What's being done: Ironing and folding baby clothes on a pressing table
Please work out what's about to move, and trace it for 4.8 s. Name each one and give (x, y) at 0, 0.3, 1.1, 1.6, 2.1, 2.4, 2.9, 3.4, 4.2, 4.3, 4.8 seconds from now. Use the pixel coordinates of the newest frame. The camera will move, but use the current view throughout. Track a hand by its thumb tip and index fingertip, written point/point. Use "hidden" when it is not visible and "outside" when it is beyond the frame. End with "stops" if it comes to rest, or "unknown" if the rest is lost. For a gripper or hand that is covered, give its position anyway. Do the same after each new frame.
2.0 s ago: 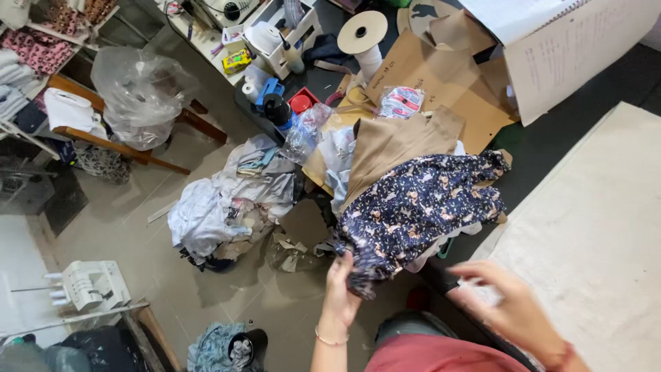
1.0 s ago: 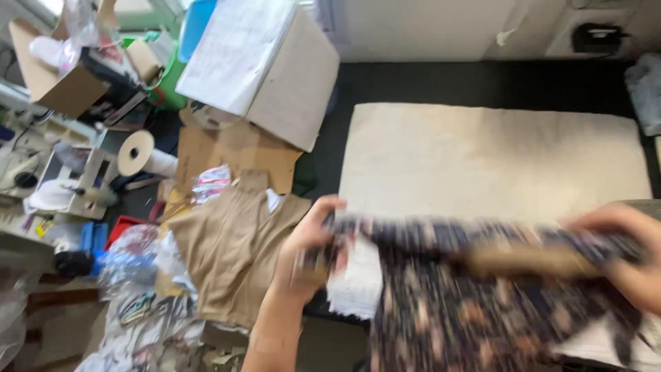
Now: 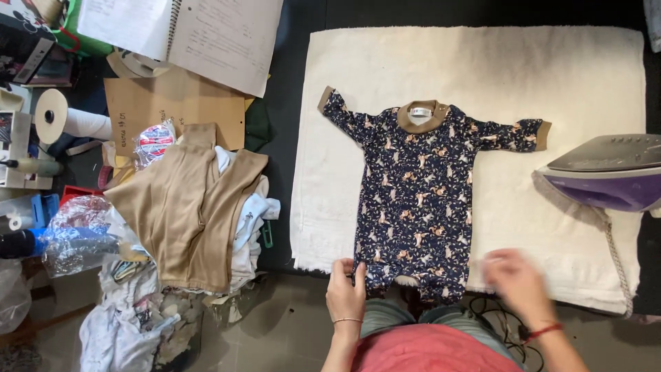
navy patterned baby romper: (416, 202) (417, 201) (413, 183) (413, 188) (415, 192) (413, 200) (404, 193) (401, 190) (420, 180) (424, 179) (417, 188)
purple and white iron: (609, 174) (609, 174) (415, 214) (404, 226) (412, 234) (448, 198) (437, 186) (439, 161) (375, 165) (375, 153) (388, 207)
left hand: (361, 265)/(353, 265) (358, 269)/(353, 271) (351, 260)/(350, 267) (349, 261)/(346, 269) (352, 259)/(348, 268) (354, 253)/(345, 256) (386, 115)/(379, 94) (370, 109)/(356, 111) (362, 108)/(355, 106) (363, 110)/(355, 107) (365, 103)/(355, 104)
right hand: (488, 264)/(496, 260) (605, 210)/(629, 208) (415, 219)/(422, 204) (402, 242)/(408, 225) (403, 248)/(411, 230) (449, 188)/(449, 196) (441, 169)/(435, 188) (453, 148)/(444, 166) (373, 161)/(378, 186) (374, 148)/(378, 173) (387, 213)/(398, 217)

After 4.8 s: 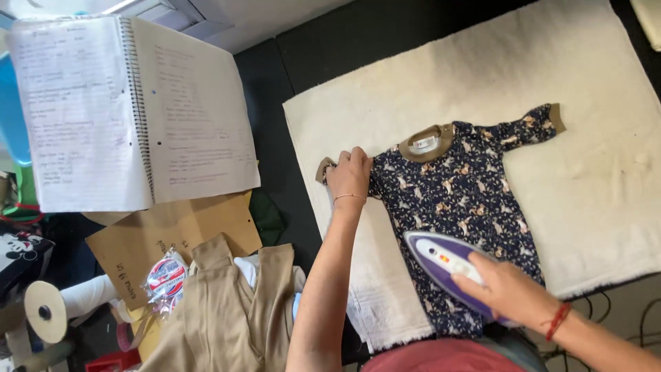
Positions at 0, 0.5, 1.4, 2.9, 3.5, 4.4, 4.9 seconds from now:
navy patterned baby romper: (456, 219) (458, 223) (466, 234) (490, 235) (472, 213) (482, 212) (478, 214)
purple and white iron: (460, 272) (515, 277) (476, 221) (621, 239) outside (600, 135) (552, 132)
left hand: (369, 156)/(359, 162) (372, 183)/(370, 172) (460, 356)/(458, 362) (458, 309)/(460, 309) (568, 119)/(565, 118) (475, 124)/(455, 122) (464, 122)/(454, 122)
right hand: (456, 274)/(467, 270) (515, 297)/(496, 281) (459, 228)/(475, 212) (628, 250)/(612, 227) outside (582, 132)/(594, 127) (530, 131)/(550, 129)

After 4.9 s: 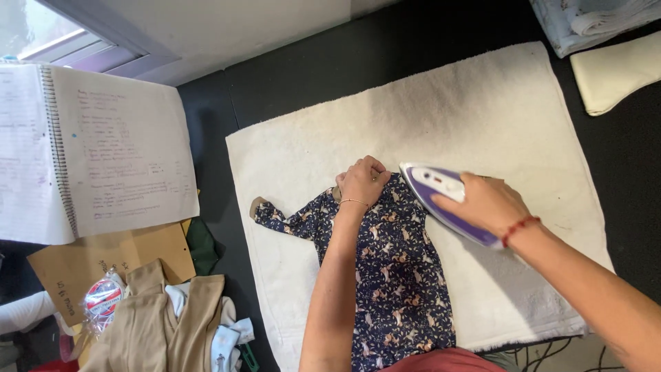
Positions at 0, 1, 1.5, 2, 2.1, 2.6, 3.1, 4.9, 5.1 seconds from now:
navy patterned baby romper: (393, 269) (397, 296) (421, 337) (404, 328) (401, 329) (395, 333) (396, 332) (346, 359) (372, 348)
purple and white iron: (454, 204) (534, 151) (525, 160) (419, 244) (404, 232) (412, 241) (384, 232) (542, 212) (542, 212)
left hand: (390, 176)/(382, 174) (432, 206)/(416, 197) (417, 275)/(419, 264) (344, 231)/(335, 230) (346, 232)/(336, 228) (341, 234)/(336, 230) (317, 236)/(318, 233) outside outside
right hand: (430, 202)/(457, 198) (529, 145)/(557, 154) (523, 198)/(542, 177) (408, 273)/(423, 252) (393, 261)/(404, 240) (409, 270)/(418, 245) (376, 258)/(391, 233) unknown

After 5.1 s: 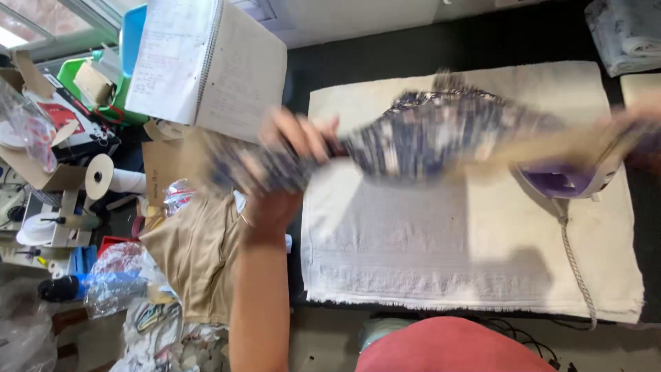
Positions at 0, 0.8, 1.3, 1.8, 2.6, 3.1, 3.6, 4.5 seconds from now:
navy patterned baby romper: (434, 134) (447, 207) (447, 204) (440, 203) (441, 191) (436, 204) (438, 208) (437, 200)
purple and white iron: (566, 174) (566, 174) (566, 174) (489, 202) (479, 209) (469, 180) (442, 163) (445, 262)
left hand: (256, 164)/(303, 155) (337, 281)/(342, 280) (413, 276)/(421, 278) (379, 200)/(378, 199) (387, 116)/(386, 121) (383, 241)/(380, 250) (375, 256)/(368, 263) (333, 261)/(325, 255)
right hand: (584, 204)/(566, 167) (591, 306)/(570, 301) (567, 211)/(592, 201) (494, 212)/(506, 207) (482, 226)/(492, 219) (469, 192)/(480, 184) (432, 166)/(450, 163) (441, 283)/(456, 268)

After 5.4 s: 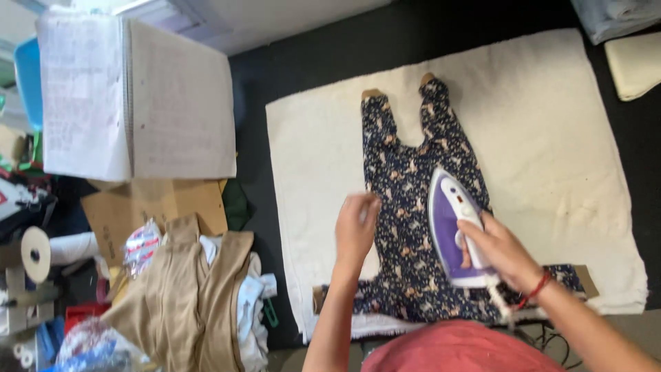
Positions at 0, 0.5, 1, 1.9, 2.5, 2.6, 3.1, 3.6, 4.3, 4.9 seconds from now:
navy patterned baby romper: (423, 217) (422, 210) (418, 202) (417, 205) (420, 201) (418, 199) (418, 197) (422, 205) (422, 196) (430, 195)
purple and white iron: (459, 230) (461, 218) (460, 205) (460, 204) (459, 207) (460, 191) (459, 197) (456, 134) (451, 136) (424, 229)
left hand: (377, 201)/(377, 199) (434, 72)/(426, 72) (441, 82)/(429, 83) (435, 99)/(432, 100) (433, 66)/(446, 60) (433, 64)/(444, 60) (443, 74)/(447, 71) (441, 62)/(441, 65) (376, 85)/(374, 79) (372, 97)/(367, 89)
right hand: (463, 225)/(456, 222) (467, 215)/(459, 220) (464, 203)/(458, 204) (462, 203)/(457, 205) (461, 203)/(460, 211) (463, 190)/(462, 190) (462, 195)/(461, 205) (452, 125)/(458, 147) (450, 125)/(453, 146) (424, 233)/(428, 237)

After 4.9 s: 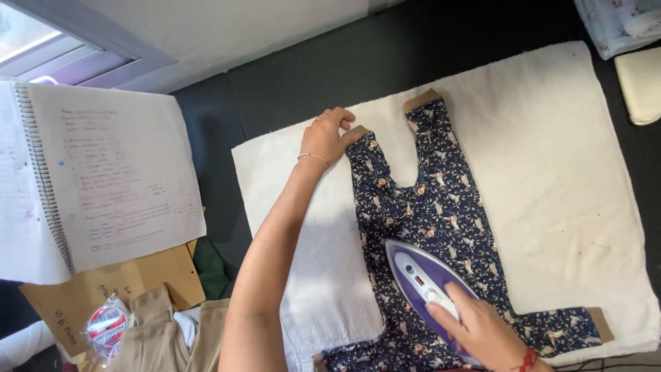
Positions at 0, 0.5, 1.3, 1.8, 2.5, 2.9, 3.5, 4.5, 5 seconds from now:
navy patterned baby romper: (436, 246) (432, 253) (435, 255) (433, 252) (436, 270) (433, 265) (433, 262) (442, 291) (443, 280)
purple and white iron: (436, 295) (424, 289) (355, 198) (381, 230) (452, 274) (468, 363) outside (569, 298) (637, 257)
left hand: (358, 133)/(351, 124) (368, 141)/(361, 144) (340, 126)/(340, 124) (334, 122)/(342, 124) (336, 176)/(333, 158) outside (313, 361)/(311, 358) outside outside
right hand: (438, 304)/(441, 301) (425, 294)/(427, 291) (345, 189)/(356, 206) (379, 230)/(382, 231) (453, 295)/(460, 279) outside/(481, 364) outside unknown

